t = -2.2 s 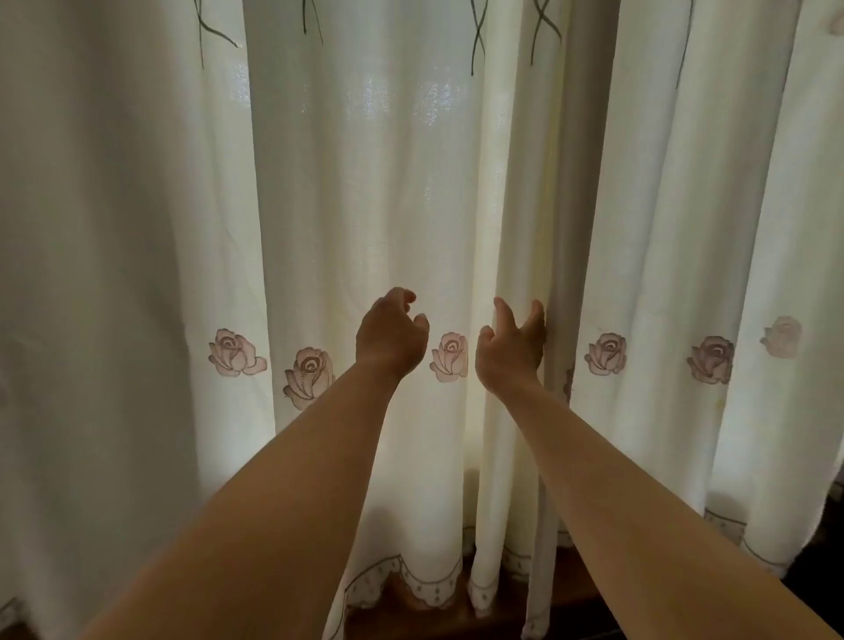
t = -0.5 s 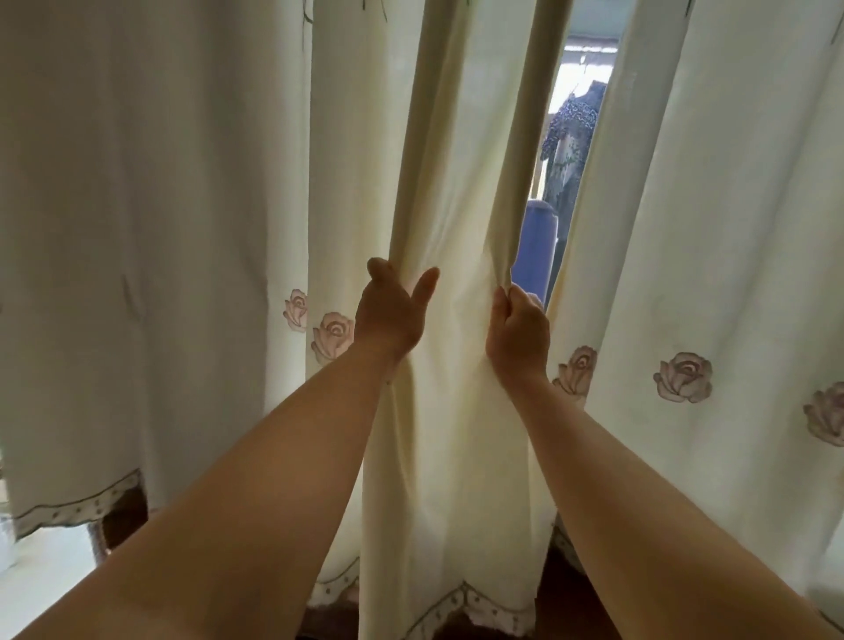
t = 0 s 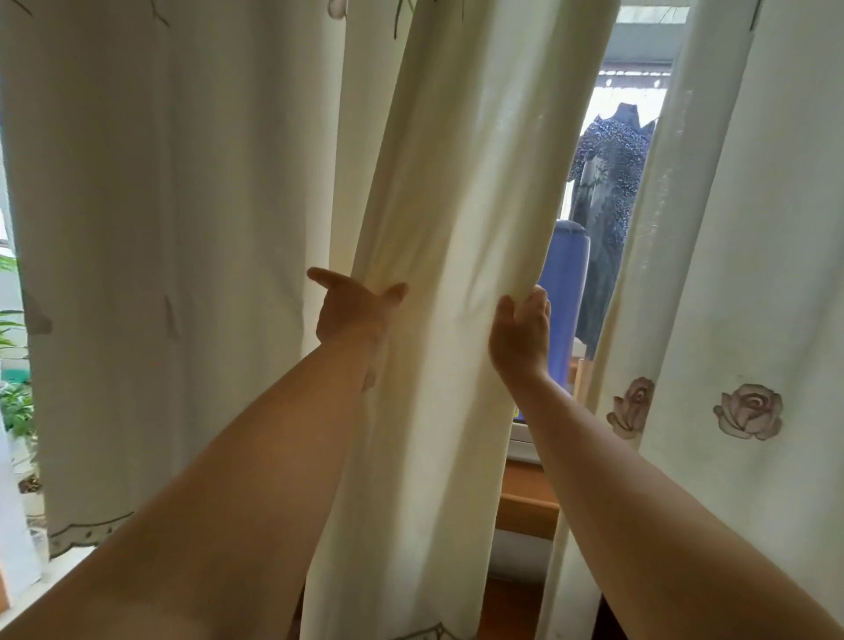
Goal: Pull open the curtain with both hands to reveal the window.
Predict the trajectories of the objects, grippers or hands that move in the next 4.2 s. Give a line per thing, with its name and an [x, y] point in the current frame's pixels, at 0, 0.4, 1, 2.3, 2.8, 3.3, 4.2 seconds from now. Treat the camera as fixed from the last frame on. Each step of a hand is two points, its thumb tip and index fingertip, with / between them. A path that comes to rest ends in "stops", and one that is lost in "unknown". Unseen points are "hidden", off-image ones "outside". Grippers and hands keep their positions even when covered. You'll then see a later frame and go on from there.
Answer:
cream rose-patterned curtain: [316, 264] [290, 238] [217, 224] [155, 188] [127, 178] [71, 180] [93, 193]
left hand: [404, 281]/[310, 270] [365, 269]/[353, 286] [270, 259]/[265, 273] [148, 216]/[151, 229] [74, 216]/[80, 225] [73, 230]/[58, 223] [318, 216]/[281, 171]
right hand: [511, 298]/[524, 287] [467, 278]/[461, 281] [362, 286]/[360, 283] [234, 208]/[261, 202] [173, 213]/[181, 211] [148, 221]/[187, 209] [376, 218]/[410, 209]

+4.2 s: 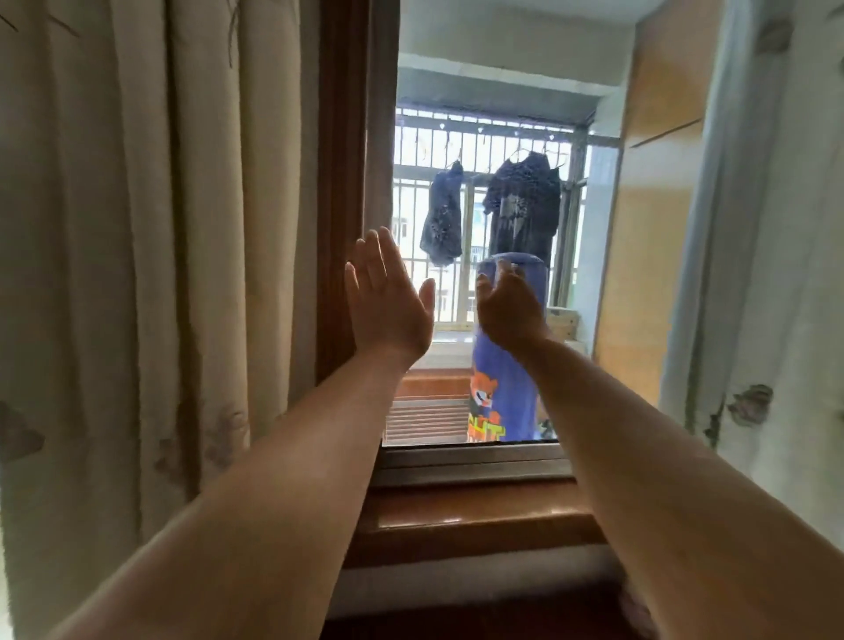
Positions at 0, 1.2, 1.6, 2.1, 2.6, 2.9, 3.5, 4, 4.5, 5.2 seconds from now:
cream rose-patterned curtain: [772, 277] [772, 277] [797, 293] outside outside outside outside outside outside outside
left hand: [429, 277]/[381, 231] [775, 336]/[664, 312] [792, 334]/[679, 306] [819, 321]/[794, 332] outside outside outside outside outside outside
right hand: [484, 276]/[500, 264] [837, 341]/outside outside outside outside outside outside outside outside outside

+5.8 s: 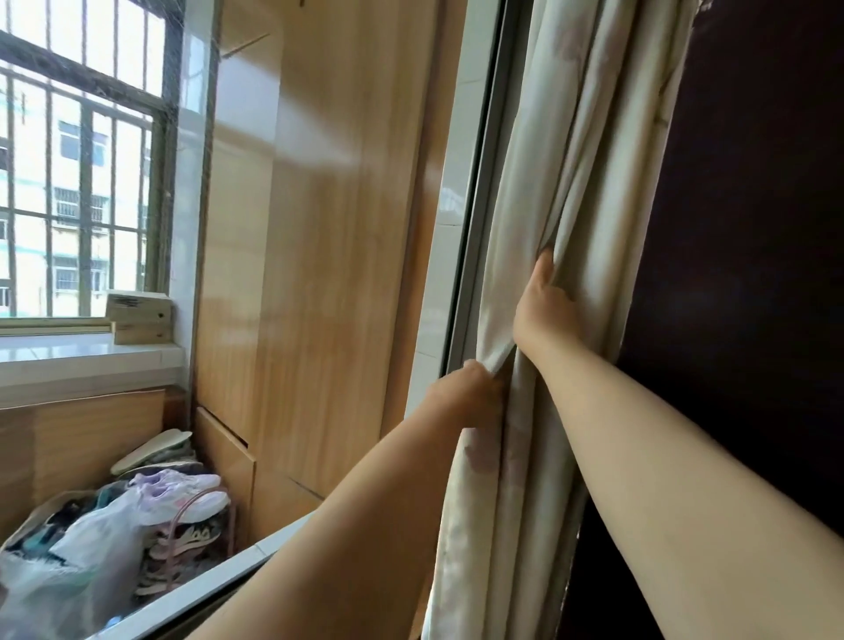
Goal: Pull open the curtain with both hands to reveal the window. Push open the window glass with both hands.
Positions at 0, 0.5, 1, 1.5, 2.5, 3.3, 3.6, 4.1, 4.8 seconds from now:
cream rose-patterned curtain: [554, 277] [583, 282] [675, 251] stops
left hand: [497, 389]/[476, 383] [472, 348]/[434, 344] [358, 364]/[306, 332] outside unknown
right hand: [542, 301]/[556, 248] [538, 312]/[549, 241] [475, 330]/[483, 231] [56, 309]/[66, 109] outside outside outside outside outside

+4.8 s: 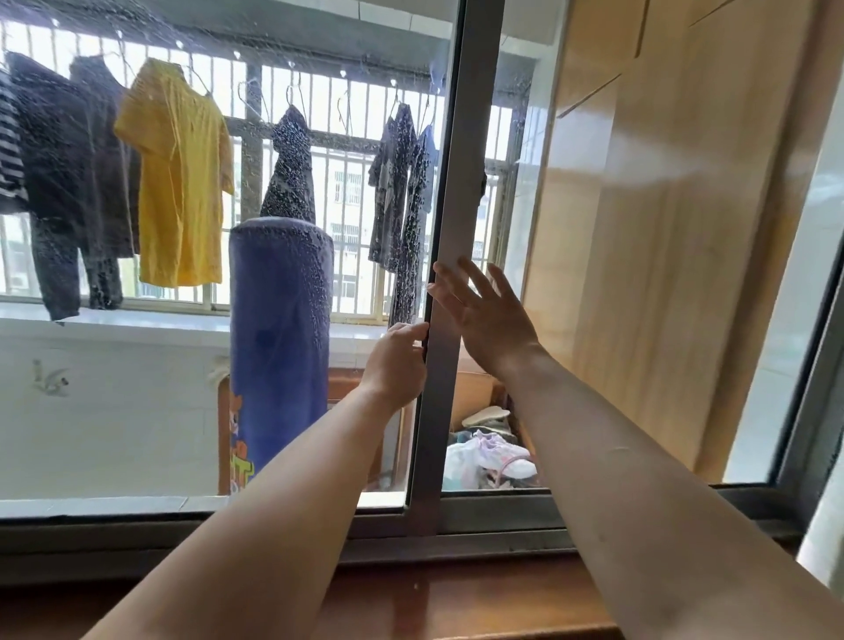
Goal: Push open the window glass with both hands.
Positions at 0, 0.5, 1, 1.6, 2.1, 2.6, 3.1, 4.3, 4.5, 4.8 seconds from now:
metal-framed sliding glass pane: [204, 218] [229, 215] [312, 228] [323, 225] [318, 226] [286, 200] [286, 200] [286, 204] [314, 207] [356, 211]
left hand: [409, 354]/[438, 334] [431, 346]/[443, 324] [483, 357]/[508, 338] [495, 347]/[513, 336] [499, 343]/[502, 320] [296, 296]/[306, 276] [40, 274]/outside [15, 297]/outside [46, 301]/outside [94, 307]/[14, 236]
right hand: [470, 308]/[430, 275] [493, 312]/[450, 278] [556, 312]/[512, 281] [553, 299]/[521, 264] [559, 302]/[536, 266] [396, 288]/[362, 239] [98, 302]/[80, 222] [118, 343]/[99, 238] [141, 342]/[122, 241] [186, 347]/[176, 246]

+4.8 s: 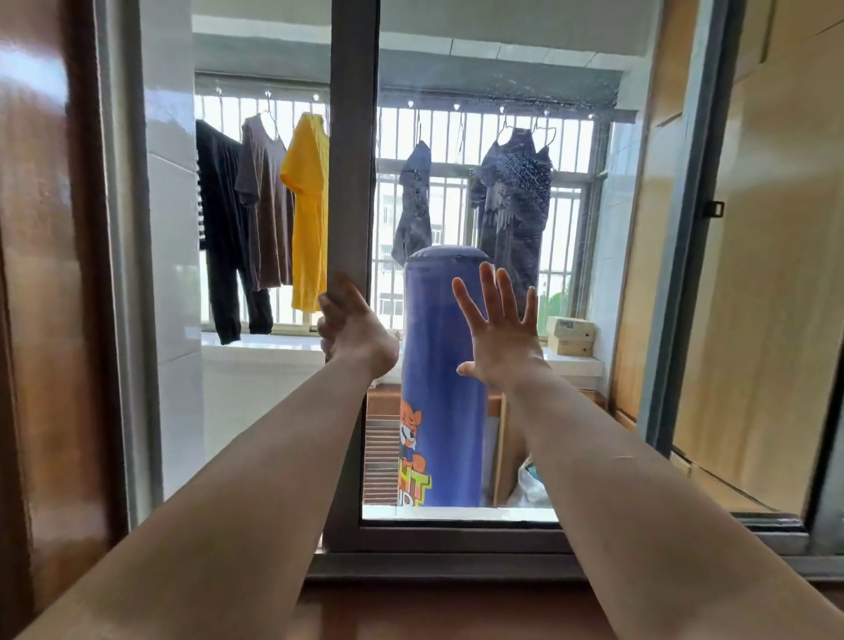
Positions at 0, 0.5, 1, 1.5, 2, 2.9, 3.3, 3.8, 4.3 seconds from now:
metal-framed sliding glass pane: [587, 238] [640, 238] [708, 237] [777, 245] [832, 237] outside outside outside outside
left hand: [391, 334]/[335, 276] [454, 334]/[398, 279] [521, 338]/[464, 286] [588, 339]/[526, 292] [625, 328]/[567, 287] [696, 331]/[638, 290] [706, 333]/[647, 292] [698, 338]/[651, 290] [700, 334]/[660, 288]
right hand: [458, 368]/[463, 278] [521, 369]/[520, 282] [586, 374]/[589, 287] [651, 379]/[655, 290] [674, 377]/[662, 292] [740, 384]/[732, 297] [750, 383]/[738, 300] [755, 375]/[739, 298] [741, 364]/[731, 301]

